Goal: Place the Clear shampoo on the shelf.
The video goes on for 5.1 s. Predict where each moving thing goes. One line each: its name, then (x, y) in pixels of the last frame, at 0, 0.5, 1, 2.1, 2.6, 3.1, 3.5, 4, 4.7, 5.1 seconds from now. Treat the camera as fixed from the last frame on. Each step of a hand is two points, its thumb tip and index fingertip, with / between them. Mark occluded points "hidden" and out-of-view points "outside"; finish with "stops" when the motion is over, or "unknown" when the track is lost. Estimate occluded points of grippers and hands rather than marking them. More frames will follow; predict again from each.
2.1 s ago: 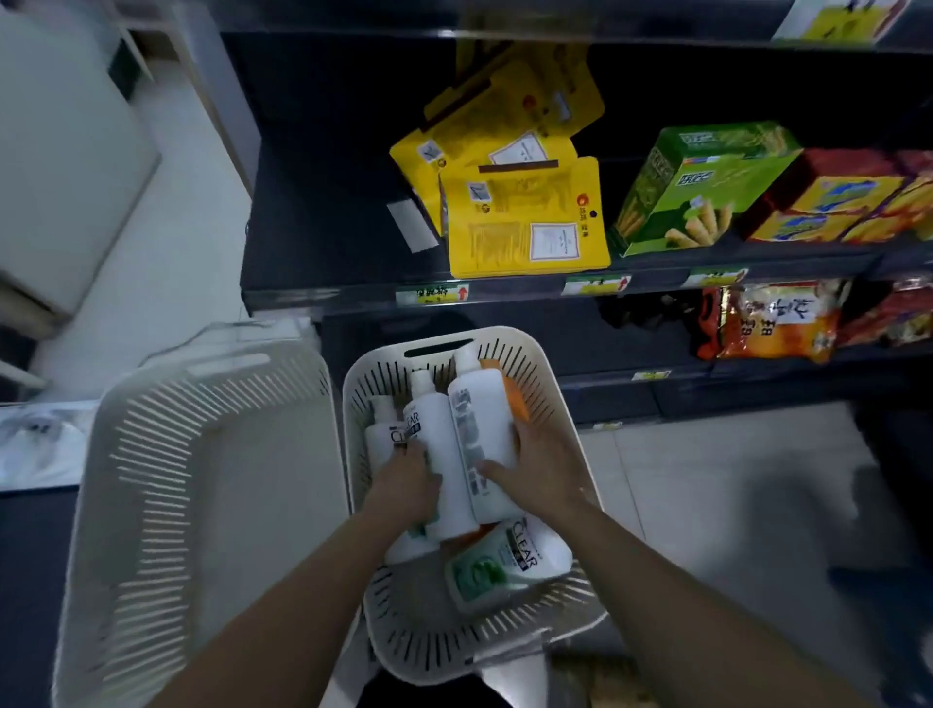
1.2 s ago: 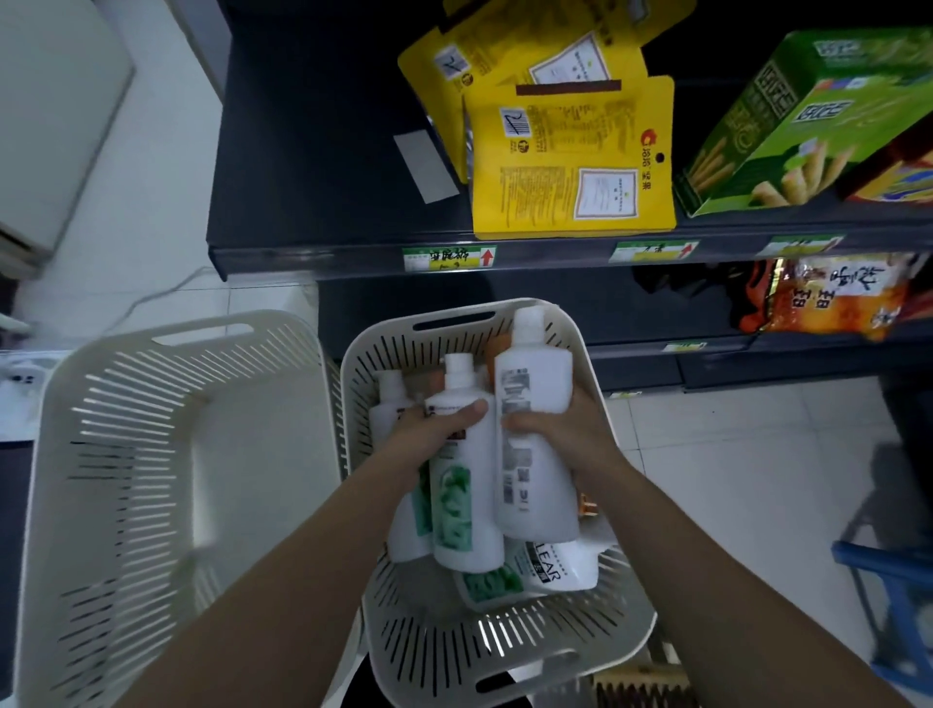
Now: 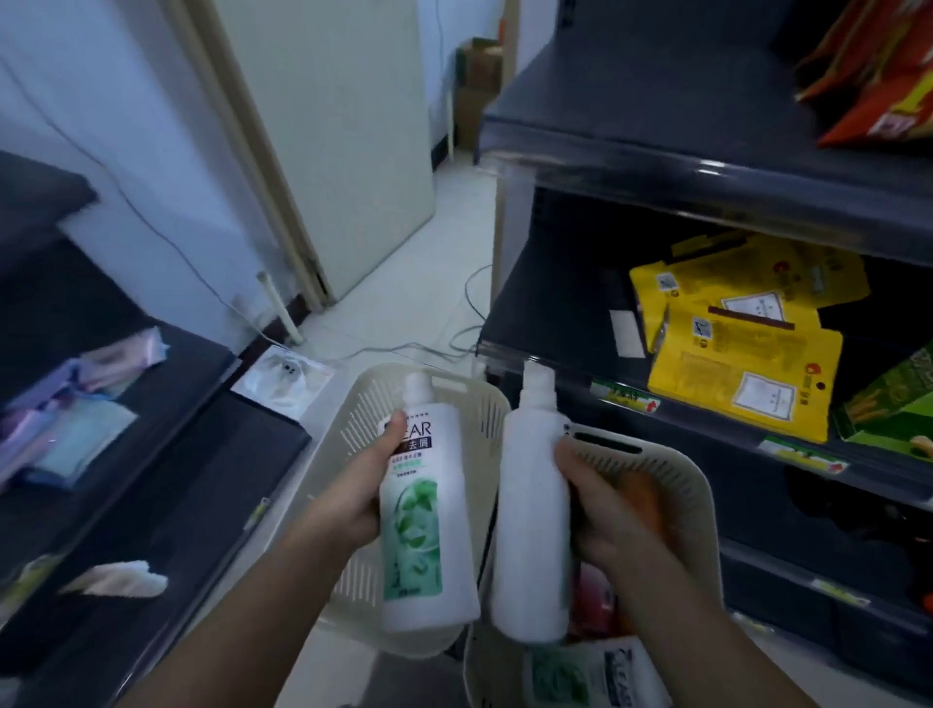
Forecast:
white Clear shampoo pump bottle: (426, 514) (66, 559) outside outside outside outside outside outside stops
white Clear shampoo pump bottle: (532, 518) (202, 486) outside outside outside outside outside outside stops
left hand: (410, 418)/(436, 451) outside/(41, 473) outside outside outside outside outside outside outside outside
right hand: (541, 448)/(522, 455) (132, 454)/(194, 413) outside outside outside outside outside outside outside (29, 477)/(74, 411)

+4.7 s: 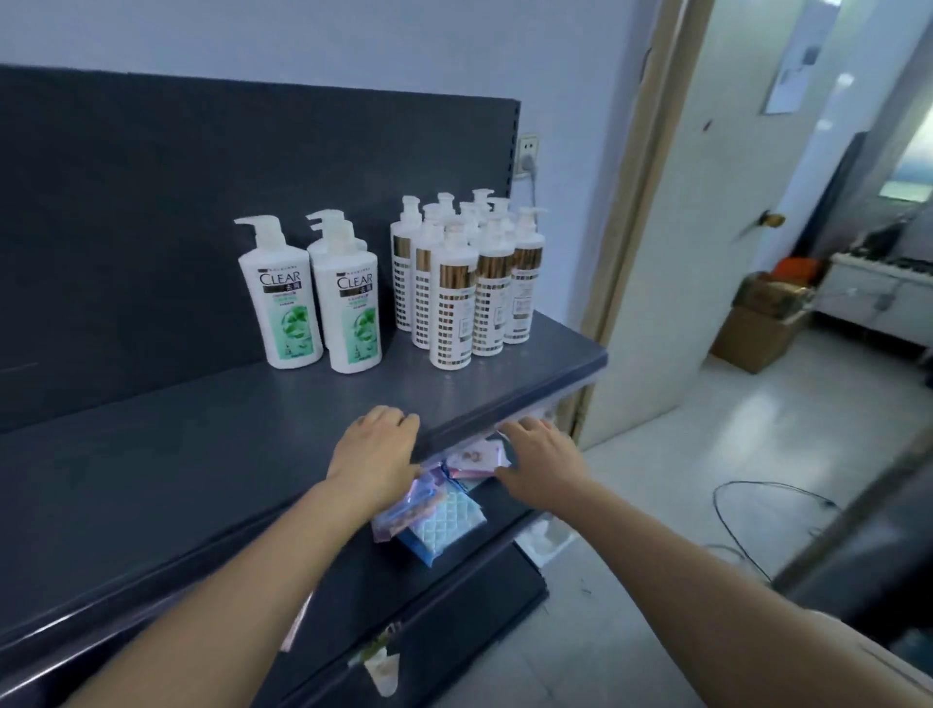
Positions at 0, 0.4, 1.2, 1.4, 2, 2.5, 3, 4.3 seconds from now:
left hand: (429, 458)/(416, 413) (611, 613)/(603, 551) outside outside outside outside outside outside
right hand: (498, 463)/(501, 427) (713, 658)/(729, 600) outside outside outside outside outside outside

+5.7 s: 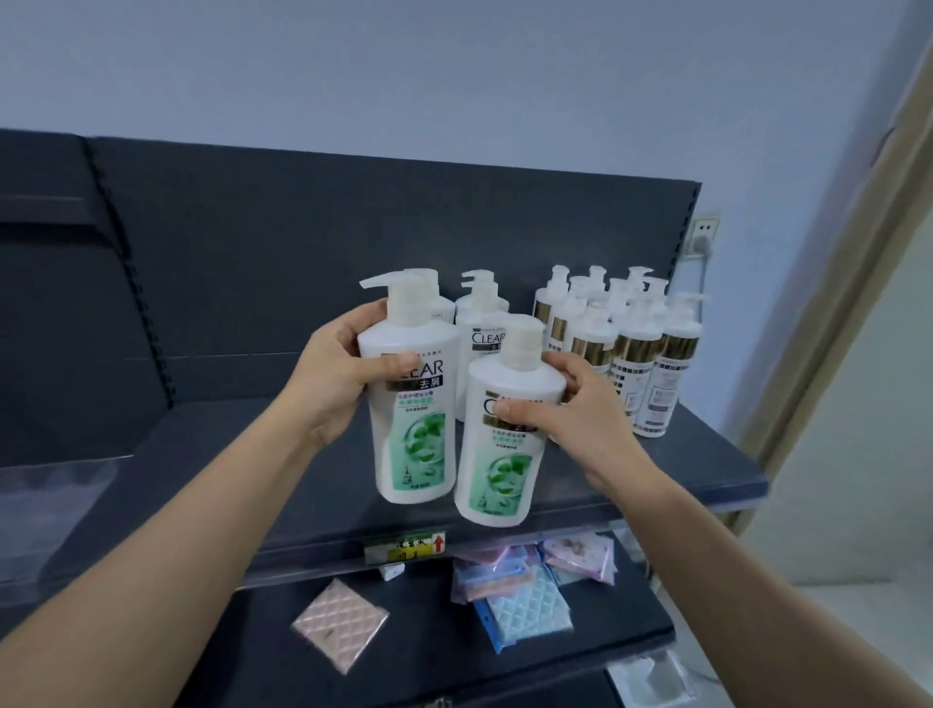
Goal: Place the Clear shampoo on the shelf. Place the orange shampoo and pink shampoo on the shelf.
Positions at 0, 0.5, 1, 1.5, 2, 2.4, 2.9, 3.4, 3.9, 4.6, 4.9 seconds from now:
white Clear shampoo pump bottle: (413, 406) (416, 367) (424, 353) stops
white Clear shampoo pump bottle: (506, 435) (491, 394) (485, 372) stops
left hand: (421, 377)/(416, 312) (423, 348)/(420, 302) (432, 346)/(424, 306) (435, 372)/(418, 339) (436, 368)/(421, 342) (431, 418)/(416, 394) (497, 476)/(492, 438) outside/(672, 654) outside unknown
right hand: (495, 412)/(527, 358) (481, 383)/(504, 346) (478, 365)/(497, 329) (477, 390)/(498, 362) (477, 388)/(500, 358) (506, 428)/(532, 390) (594, 533)/(612, 507) outside unknown

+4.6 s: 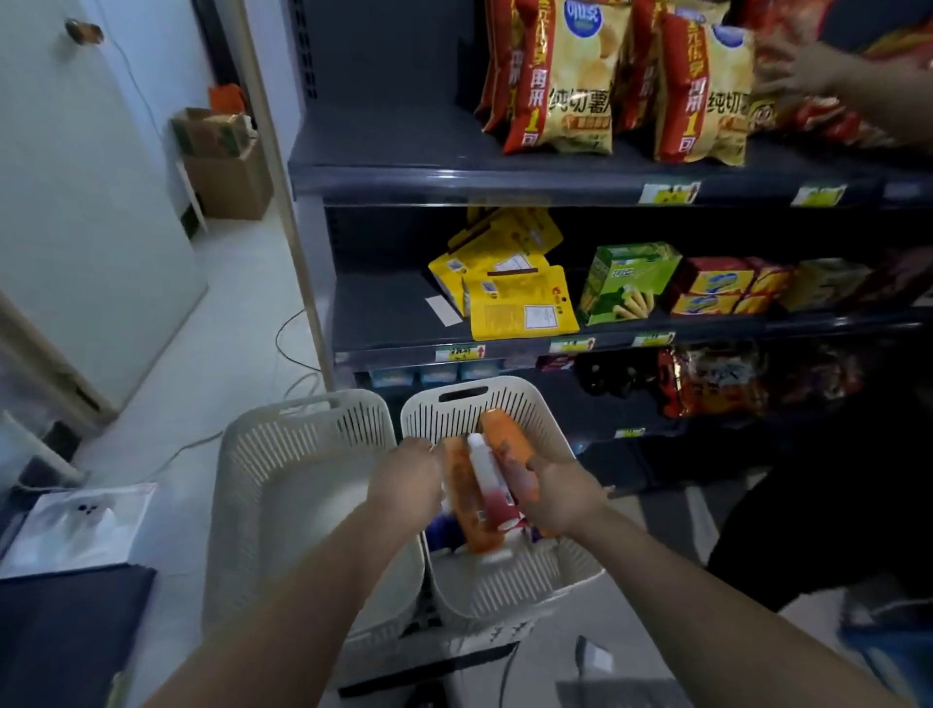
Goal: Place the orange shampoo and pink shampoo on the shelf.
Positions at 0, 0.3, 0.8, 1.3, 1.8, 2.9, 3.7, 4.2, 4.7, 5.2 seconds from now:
orange Rejoice shampoo bottle: (466, 496) (466, 496) (466, 496) (468, 498) (457, 486) (256, 508) hidden hidden hidden hidden
orange Rejoice shampoo bottle: (510, 453) (510, 453) (511, 441) (509, 445) (512, 463) (326, 455) hidden hidden hidden hidden
left hand: (439, 489)/(435, 459) (462, 472)/(460, 441) (481, 485)/(462, 471) (475, 475)/(467, 487) (452, 456)/(459, 471) (239, 484)/(269, 474) unknown
right hand: (511, 476)/(516, 452) (521, 470)/(525, 460) (510, 461)/(524, 440) (503, 457)/(522, 448) (502, 470)/(506, 462) (315, 458)/(319, 439) unknown

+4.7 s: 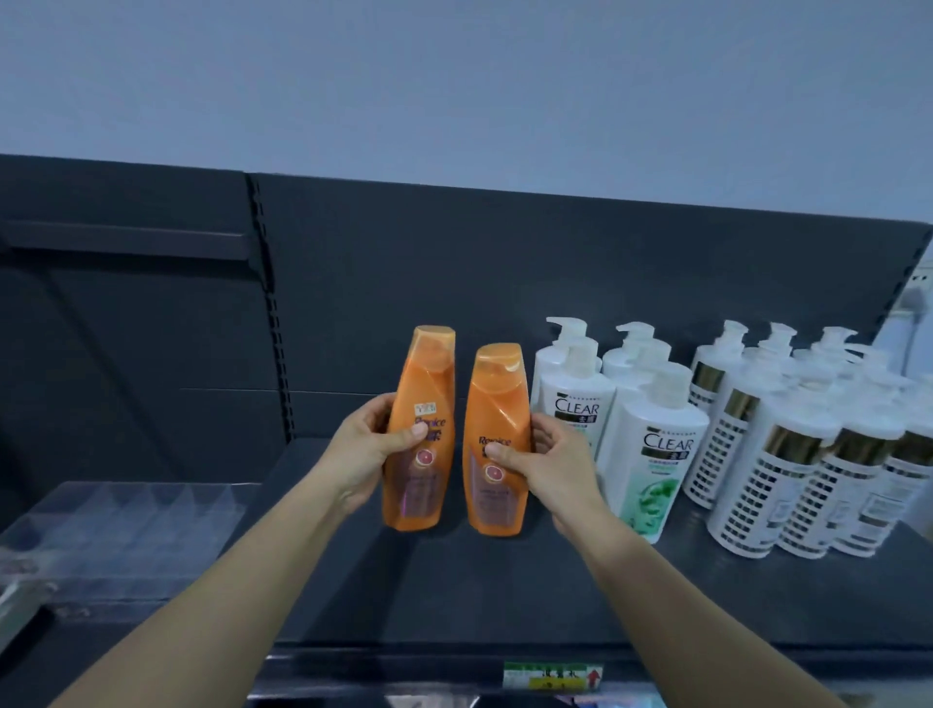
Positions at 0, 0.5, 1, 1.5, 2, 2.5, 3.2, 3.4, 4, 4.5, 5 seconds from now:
orange Rejoice shampoo bottle: (420, 429) (416, 396) (420, 390) (428, 383) (430, 393) stops
orange Rejoice shampoo bottle: (497, 439) (473, 400) (473, 390) (481, 388) stops
left hand: (430, 430)/(422, 401) (420, 403)/(419, 383) (423, 422)/(409, 398) (432, 410)/(413, 391) (422, 457)/(408, 399) (505, 592)/(498, 517) outside outside unknown
right hand: (484, 454)/(503, 426) (466, 411)/(481, 391) (453, 400)/(487, 388) (464, 409)/(498, 388) (481, 461)/(515, 419) (576, 610)/(595, 542) outside unknown

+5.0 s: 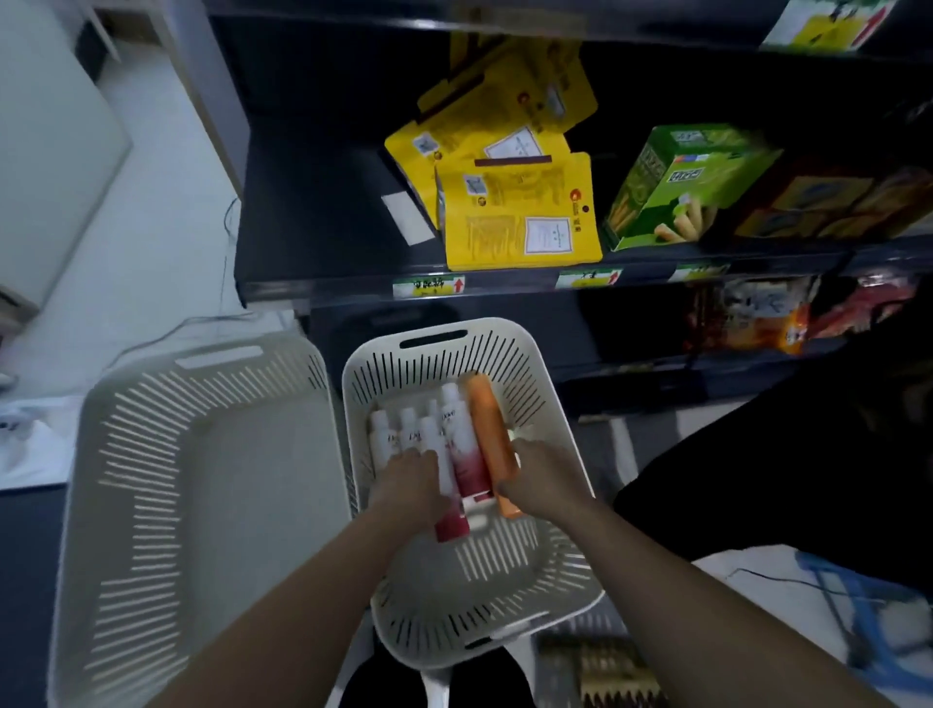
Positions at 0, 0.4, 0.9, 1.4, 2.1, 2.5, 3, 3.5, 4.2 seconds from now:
orange Rejoice shampoo bottle: (493, 442) (496, 444) (495, 446) (410, 439) outside hidden hidden hidden hidden
pink and white Dove bottle: (442, 479) (440, 475) (453, 468) (323, 488) hidden hidden hidden hidden hidden
left hand: (452, 497)/(431, 467) (478, 489)/(415, 448) (470, 500)/(449, 455) (341, 458)/(344, 458) unknown
right hand: (502, 480)/(506, 445) (476, 459)/(489, 435) (483, 454)/(474, 449) (377, 433)/(387, 419) outside unknown

